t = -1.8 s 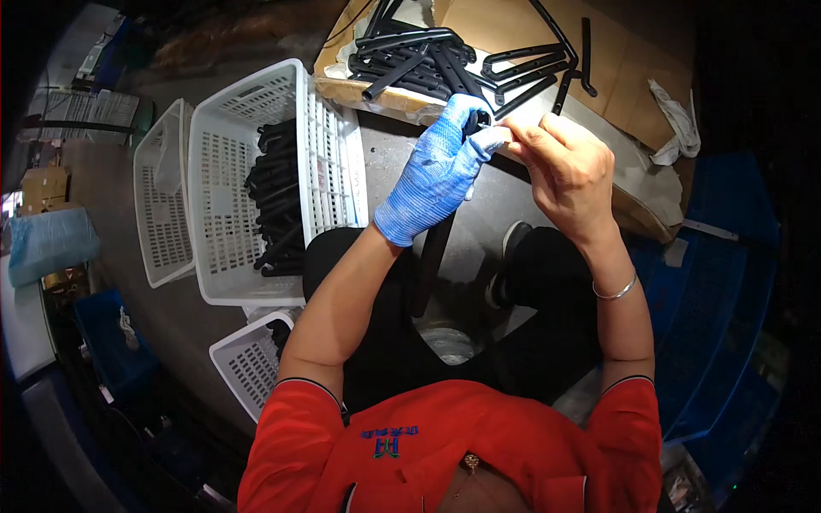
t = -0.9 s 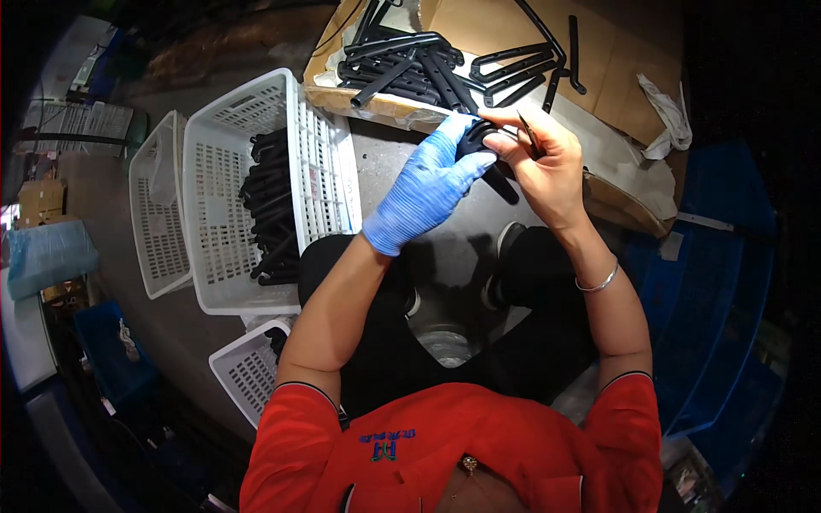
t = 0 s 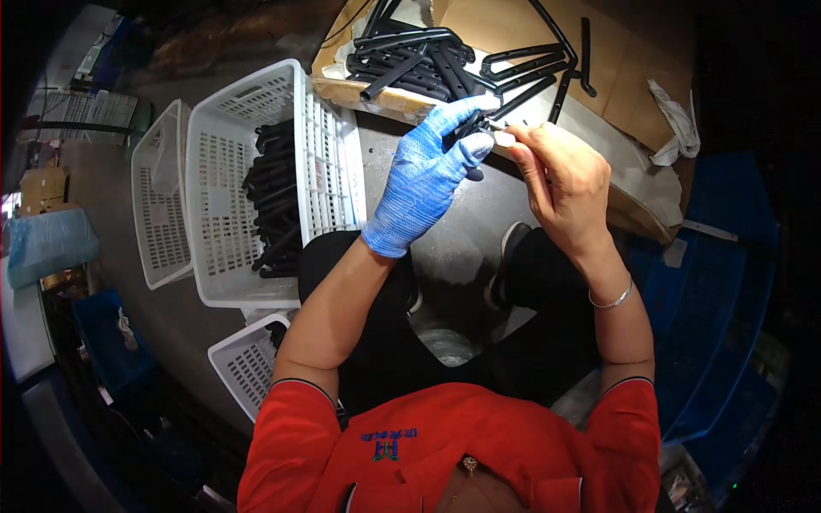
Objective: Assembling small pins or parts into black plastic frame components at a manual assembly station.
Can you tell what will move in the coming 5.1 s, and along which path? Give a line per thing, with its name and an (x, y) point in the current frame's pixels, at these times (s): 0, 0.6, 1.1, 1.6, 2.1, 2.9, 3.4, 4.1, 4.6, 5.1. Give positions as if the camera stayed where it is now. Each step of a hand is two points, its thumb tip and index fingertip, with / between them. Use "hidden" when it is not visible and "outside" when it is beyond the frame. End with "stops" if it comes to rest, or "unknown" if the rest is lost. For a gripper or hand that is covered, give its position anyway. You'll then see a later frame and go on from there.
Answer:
black bent plastic tube: (470, 128) (472, 124) (467, 110) (470, 104) (466, 100) (460, 96) (452, 92) (462, 97) (344, 127) (287, 388)
red utility knife: (516, 133) (518, 133) (516, 135) (520, 136) (519, 137) (519, 136) (541, 141) (540, 139) (530, 101) (573, 104)
left hand: (490, 136)/(483, 107) (495, 143)/(494, 119) (490, 137)/(489, 121) (493, 139)/(487, 119) (490, 135)/(489, 111) (493, 139)/(485, 120) (499, 157)/(480, 95) (491, 152)/(484, 109) (175, 165)/(200, 171) (260, 393)/(258, 387)
right hand: (516, 145)/(515, 131) (512, 147)/(515, 131) (508, 152)/(514, 135) (514, 148)/(521, 136) (513, 145)/(520, 136) (512, 145)/(521, 136) (507, 135)/(509, 140) (507, 137)/(503, 133) (504, 124)/(489, 117) (550, 75)/(537, 69)

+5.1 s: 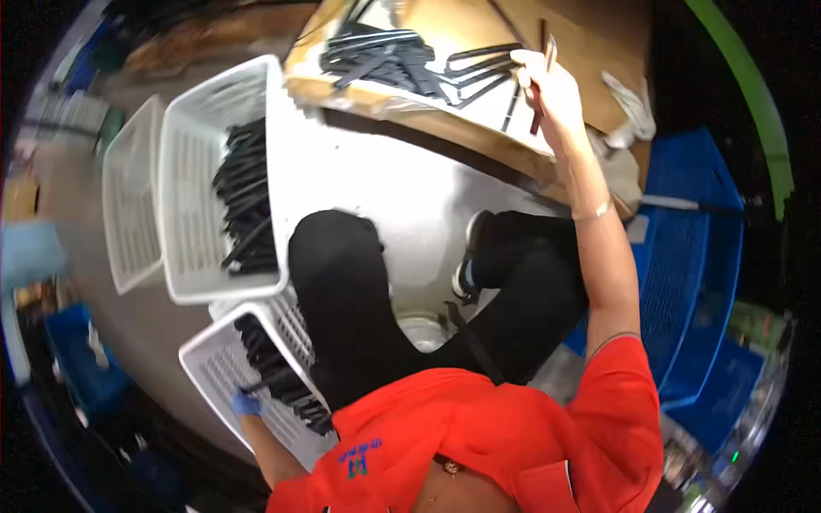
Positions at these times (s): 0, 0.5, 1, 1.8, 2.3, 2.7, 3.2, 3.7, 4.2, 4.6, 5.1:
black bent plastic tube: (513, 103) (531, 105) (548, 76) (487, 40) (455, 35) (459, 40) (461, 45) (459, 44) (505, 64) (503, 62) (502, 58)
red utility knife: (543, 87) (539, 122) (569, 121) (525, 101) (495, 105) (490, 111) (490, 113) (495, 102) (522, 96) (529, 97) (498, 103)
left hand: (238, 387)/(236, 381) (236, 345)/(235, 346) (279, 174)/(287, 159) (497, 115)/(496, 114) (467, 110)/(469, 105) (471, 109)/(465, 107) (468, 113)/(463, 113) (471, 107)/(462, 109) (464, 101)/(483, 132) (493, 131)/(490, 114) (475, 130)/(437, 74)
right hand: (521, 62)/(510, 58) (524, 116)/(536, 120) (554, 96)/(544, 98) (489, 104)/(483, 70) (498, 106)/(495, 91) (483, 119)/(482, 103) (481, 121)/(478, 106) (491, 106)/(491, 92) (498, 79)/(482, 70) (505, 79)/(494, 76) (461, 116)/(471, 83)

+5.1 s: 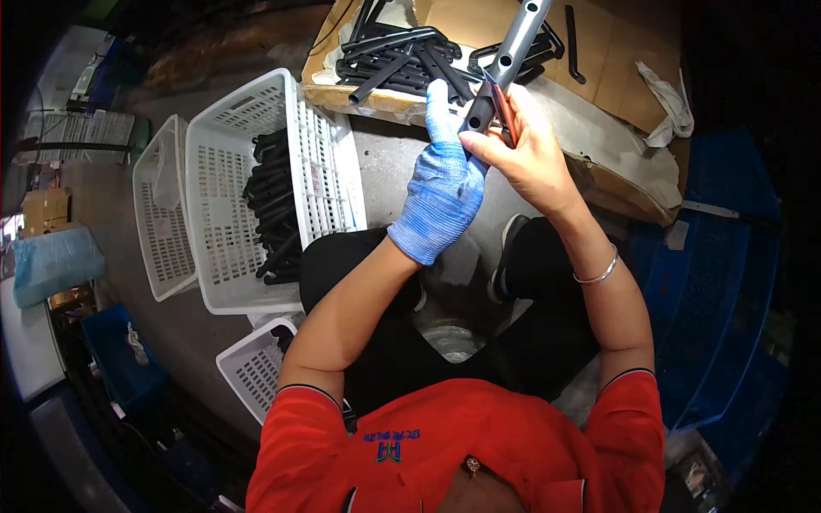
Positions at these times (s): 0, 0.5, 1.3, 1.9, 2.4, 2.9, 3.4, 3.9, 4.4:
black bent plastic tube: (507, 62) (511, 64) (513, 80) (455, 56) (462, 57) (466, 56) (463, 58) (487, 59) (471, 59)
red utility knife: (507, 118) (513, 118) (544, 110) (499, 123) (498, 125) (496, 130) (494, 130) (512, 119) (506, 125)
left hand: (484, 149)/(435, 89) (484, 146)/(442, 88) (487, 135)/(501, 142) (471, 117)/(467, 111) (476, 119)/(471, 108) (474, 122)/(465, 108) (473, 125)/(463, 119) (485, 142)/(464, 97) (481, 131)/(468, 96)
right hand: (466, 138)/(474, 96) (478, 127)/(480, 95) (502, 107)/(499, 78) (500, 128)/(489, 109) (498, 132)/(490, 112) (492, 137)/(488, 118) (491, 140)/(488, 121) (474, 122)/(479, 118) (498, 127)/(502, 116)

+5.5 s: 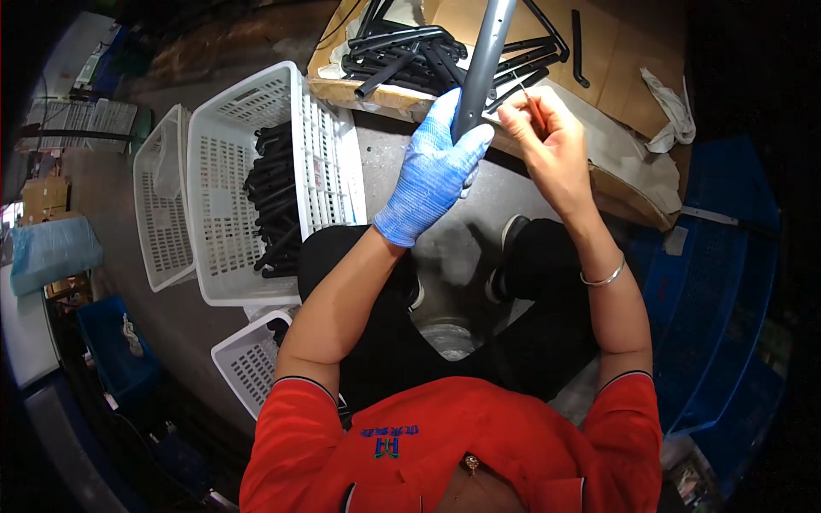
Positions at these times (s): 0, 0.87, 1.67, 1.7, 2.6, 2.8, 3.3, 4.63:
black bent plastic tube: (486, 56) (530, 143) (449, 223) (444, 223) (434, 216) (432, 216) (436, 219) (493, 144)
red utility knife: (536, 115) (604, 89) (521, 101) (521, 102) (506, 132) (505, 132) (505, 132) (528, 133)
left hand: (487, 133)/(476, 99) (512, 171)/(512, 161) (483, 123)/(483, 113) (482, 121)/(483, 111) (487, 125)/(478, 114) (487, 125)/(478, 118) (490, 129)/(478, 116) (477, 144)/(484, 121)
right hand: (501, 114)/(505, 110) (564, 69)/(566, 48) (506, 99)/(481, 97) (509, 101)/(491, 100) (501, 136)/(501, 122) (499, 136)/(501, 125) (498, 137)/(503, 129) (494, 125)/(492, 107)

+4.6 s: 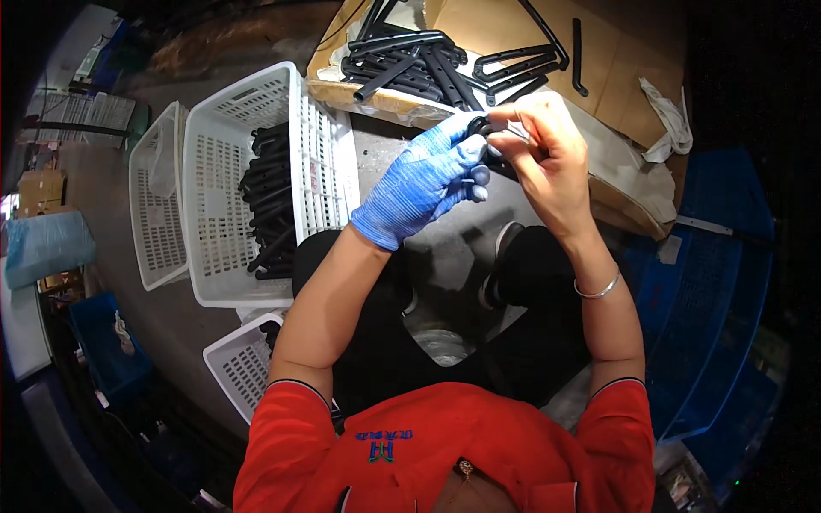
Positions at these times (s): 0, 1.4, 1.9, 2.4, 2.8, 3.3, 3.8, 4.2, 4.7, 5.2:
black bent plastic tube: (498, 151) (474, 112) (472, 109) stops
red utility knife: (534, 142) (513, 134) (513, 135) (512, 135) (513, 134) (516, 136) (513, 136) (513, 136) (515, 137) (524, 121)
left hand: (482, 151)/(489, 128) (491, 134)/(491, 113) (490, 137)/(491, 114) (491, 134)/(490, 115) (487, 134)/(490, 111) (490, 138)/(491, 116) (491, 140)/(490, 111) (491, 135)/(490, 110) (491, 135)/(489, 119) (476, 123)/(480, 121)
right hand: (500, 132)/(499, 115) (507, 144)/(514, 135) (505, 145)/(512, 135) (505, 144)/(514, 137) (507, 143)/(516, 136) (506, 144)/(514, 138) (505, 145)/(514, 137) (506, 144)/(512, 135) (504, 146)/(514, 140) (527, 121)/(523, 125)

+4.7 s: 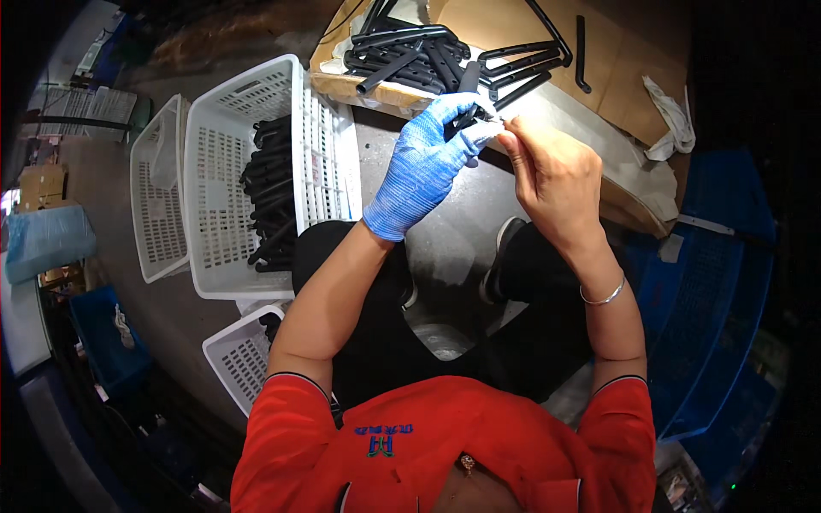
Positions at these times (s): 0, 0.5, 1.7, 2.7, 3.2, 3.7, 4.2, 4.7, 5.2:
black bent plastic tube: (467, 99) (467, 98) (486, 98) (211, 193) hidden hidden hidden hidden hidden
black bent plastic tube: (580, 54) (580, 54) (580, 54) (580, 54) (580, 55) (581, 65) (586, 116) (518, 75) (490, 73)
red utility knife: (513, 128) (523, 113) (604, 113) (512, 140) (596, 104) (594, 99) (693, 161) (546, 115) (529, 111)
left hand: (489, 127)/(488, 111) (474, 115)/(479, 113) (332, 86)/(434, 81) (241, 172)/(237, 169) (260, 152)/(265, 156) (268, 160)/(269, 148) (476, 169)/(468, 130) (514, 179)/(522, 155) (496, 157)/(500, 142)
right hand: (502, 137)/(512, 132) (526, 113)/(522, 117) (595, 83)/(586, 70) (490, 112)/(479, 120) (589, 98)/(590, 99) (580, 92)/(586, 91) (693, 102)/(652, 129) (508, 96)/(493, 87) (508, 109)/(505, 93)

